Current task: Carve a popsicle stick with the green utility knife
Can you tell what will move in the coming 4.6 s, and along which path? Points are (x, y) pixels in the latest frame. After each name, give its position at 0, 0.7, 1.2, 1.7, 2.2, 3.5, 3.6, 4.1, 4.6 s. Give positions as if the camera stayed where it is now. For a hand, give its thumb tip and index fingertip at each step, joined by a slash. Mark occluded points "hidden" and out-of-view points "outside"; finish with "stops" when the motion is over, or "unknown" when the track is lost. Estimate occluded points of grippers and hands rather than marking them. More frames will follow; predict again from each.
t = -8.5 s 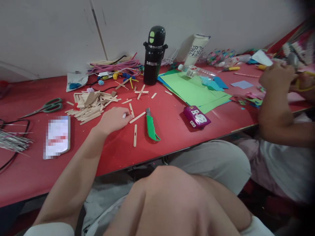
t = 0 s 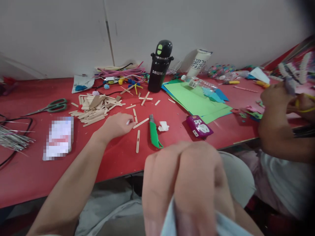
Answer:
white tissue: (163, 127) (163, 127) (163, 127) (174, 118) stops
green utility knife: (154, 133) (154, 133) (154, 133) (154, 133) (157, 127) (156, 115) (157, 118) (153, 126) (153, 126)

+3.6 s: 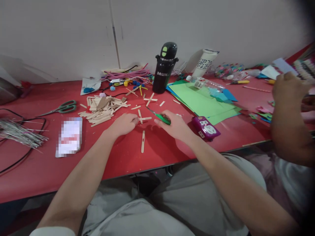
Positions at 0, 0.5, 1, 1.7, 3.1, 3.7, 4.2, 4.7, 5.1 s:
green utility knife: (161, 118) (157, 126) stops
right hand: (155, 121)/(159, 120) (154, 127)/(159, 129) (154, 127)/(158, 128) (154, 128)/(158, 129) (155, 128)/(151, 124) (155, 128)/(151, 125) (155, 128)/(151, 124) (155, 128)/(151, 126) (153, 128)/(148, 126)

